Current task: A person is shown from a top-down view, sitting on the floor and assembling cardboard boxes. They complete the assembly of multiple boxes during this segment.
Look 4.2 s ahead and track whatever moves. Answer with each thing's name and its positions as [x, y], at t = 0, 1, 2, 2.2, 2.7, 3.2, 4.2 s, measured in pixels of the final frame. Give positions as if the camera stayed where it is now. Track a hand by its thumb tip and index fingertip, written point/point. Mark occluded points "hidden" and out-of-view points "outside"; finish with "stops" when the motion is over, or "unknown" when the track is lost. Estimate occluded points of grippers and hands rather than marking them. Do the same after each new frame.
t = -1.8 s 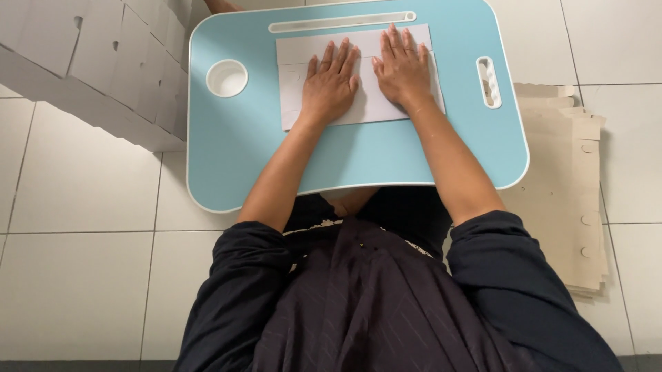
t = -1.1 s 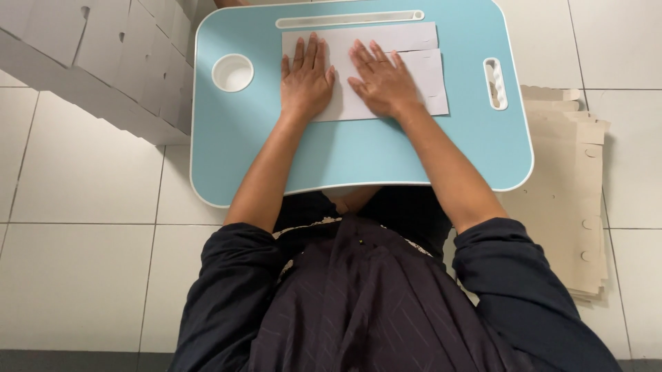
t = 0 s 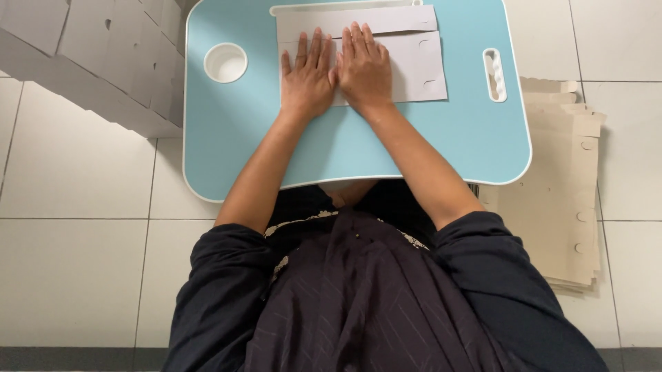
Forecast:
white and brown folding cardboard box: [361, 56] [360, 57] [360, 58] [362, 72] [362, 81] [364, 78] [363, 75]
left hand: [336, 67]/[329, 37] [348, 77]/[345, 45] [308, 42]/[317, 51] [324, 125]/[327, 128] [339, 157]/[338, 151] [347, 155]/[348, 133] [287, 159]/[296, 151]
right hand: [340, 52]/[346, 27] [400, 52]/[400, 38] [423, 42]/[417, 44] [420, 123]/[421, 119] [405, 167]/[404, 159] [370, 155]/[369, 134] [447, 150]/[446, 132]

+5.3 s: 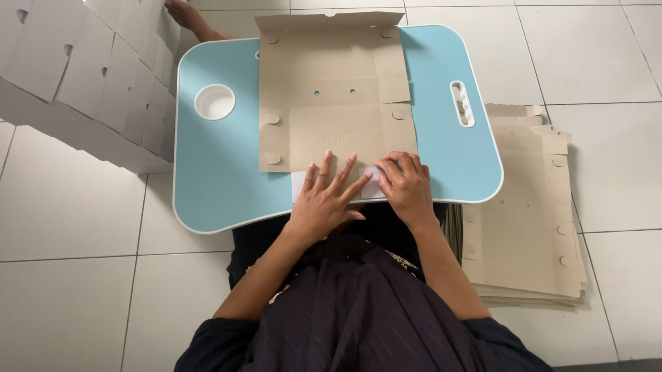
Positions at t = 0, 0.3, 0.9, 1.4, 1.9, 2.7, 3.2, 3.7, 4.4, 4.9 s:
white and brown folding cardboard box: [335, 103] [336, 105] [335, 105] [332, 105] [329, 106] [335, 106] [334, 127] stops
left hand: [364, 216]/[370, 173] [358, 215]/[372, 177] [346, 208]/[369, 178] [345, 209]/[369, 178] [240, 145]/[234, 118] [324, 118]/[315, 92] [353, 123]/[355, 98] [356, 132]/[360, 106] [357, 131]/[361, 105] [347, 115]/[349, 95]
right hand: [379, 174]/[379, 165] [434, 126]/[431, 115] [419, 92]/[411, 84] [345, 110]/[351, 94] [337, 121]/[351, 94] [337, 121]/[351, 94] [366, 93]/[361, 84] [398, 49]/[400, 43] [408, 47]/[404, 34] [343, 69]/[358, 45]

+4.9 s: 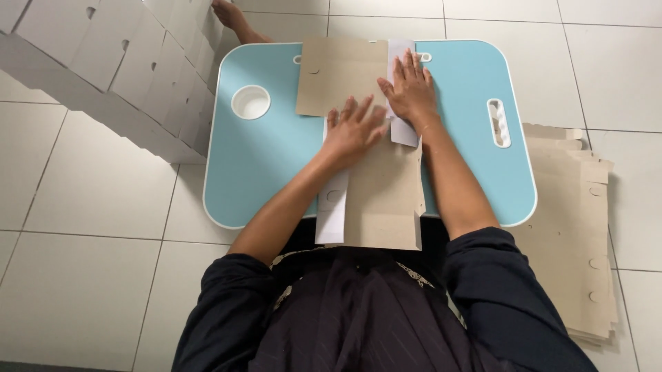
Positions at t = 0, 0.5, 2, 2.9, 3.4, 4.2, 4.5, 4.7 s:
white and brown folding cardboard box: [366, 137] [371, 143] [371, 136] [375, 140] [374, 129] stops
left hand: [379, 127]/[383, 107] [299, 51]/[298, 42] [353, 67]/[340, 44] [325, 124]/[322, 96] [357, 140]/[349, 109] [367, 233]/[353, 187] [357, 234]/[348, 203] [350, 231]/[343, 209]
right hand: [379, 80]/[396, 58] [382, 79]/[397, 55] [379, 73]/[400, 47] [430, 112]/[429, 90] [384, 128]/[404, 98] [380, 230]/[406, 183] [392, 233]/[416, 192] [402, 229]/[410, 213]

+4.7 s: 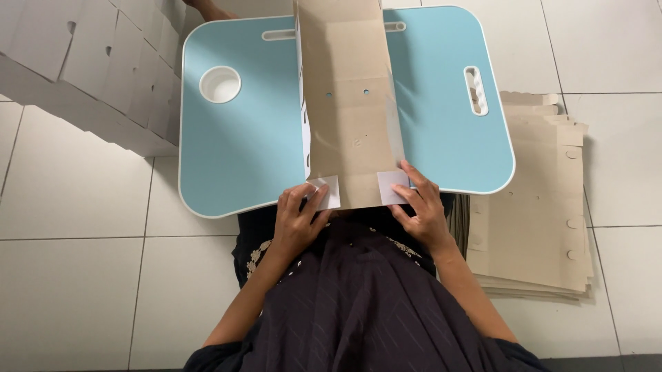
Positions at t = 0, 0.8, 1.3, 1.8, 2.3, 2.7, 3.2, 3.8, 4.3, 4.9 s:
white and brown folding cardboard box: [349, 99] [346, 98] [337, 92] [327, 85] [328, 86] [342, 86] [360, 88] [367, 90] stops
left hand: [333, 208]/[325, 187] [296, 163]/[300, 143] [379, 181]/[374, 163] [353, 163]/[351, 142] [355, 162]/[355, 149] [332, 150]/[343, 140] [326, 155]/[327, 131] [335, 160]/[332, 135] [340, 158]/[334, 133] [343, 161]/[331, 133]
right hand: [385, 202]/[392, 186] [402, 150]/[413, 164] [376, 148]/[383, 161] [375, 154]/[373, 139] [370, 148]/[375, 140] [393, 135]/[389, 134] [341, 181]/[349, 162] [353, 173]/[360, 157] [360, 168]/[363, 153] [355, 166]/[358, 155]

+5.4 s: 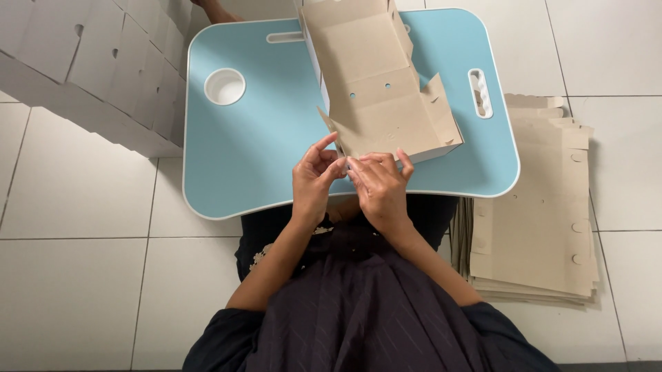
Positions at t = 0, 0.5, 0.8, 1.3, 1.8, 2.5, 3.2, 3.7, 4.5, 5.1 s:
white and brown folding cardboard box: [370, 89] [354, 84] [350, 81] [351, 72] [353, 67] [352, 64] [352, 59] [346, 59] [347, 62] [352, 61]
left hand: [345, 158]/[335, 134] [301, 133]/[304, 109] [367, 54]/[360, 49] [378, 67]/[387, 60] [387, 84]/[395, 70] [387, 81]/[395, 66] [393, 80]/[398, 65] [388, 78]/[392, 70] [297, 44]/[311, 21] [317, 72]/[303, 50]
right hand: [348, 171]/[348, 161] [418, 93]/[423, 103] [402, 83]/[418, 112] [415, 72]/[416, 91] [412, 73]/[413, 87] [400, 72]/[402, 78] [400, 72]/[399, 78] [397, 71]/[395, 76] [400, 62]/[401, 65] [402, 51]/[403, 47]

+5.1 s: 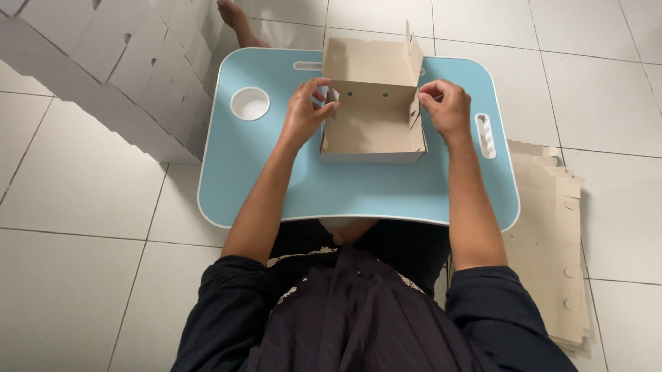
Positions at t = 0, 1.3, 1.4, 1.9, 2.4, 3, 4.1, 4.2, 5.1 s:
white and brown folding cardboard box: [370, 98] [385, 99] [385, 99] [383, 98] [380, 97] [371, 102] [380, 96] [379, 98] [390, 106]
left hand: [337, 104]/[327, 83] [338, 107]/[331, 88] [339, 107]/[332, 89] [338, 109]/[331, 90] [326, 91]/[330, 83] [322, 63]/[327, 75] [312, 106]/[323, 95] [312, 106]/[323, 94] [348, 75]/[336, 81]
right hand: [417, 95]/[418, 91] [347, 112]/[340, 96] [346, 111]/[340, 96] [348, 111]/[343, 102] [343, 105]/[338, 102] [425, 72]/[412, 69] [422, 78]/[449, 63] [423, 80]/[457, 54] [422, 86]/[461, 53]

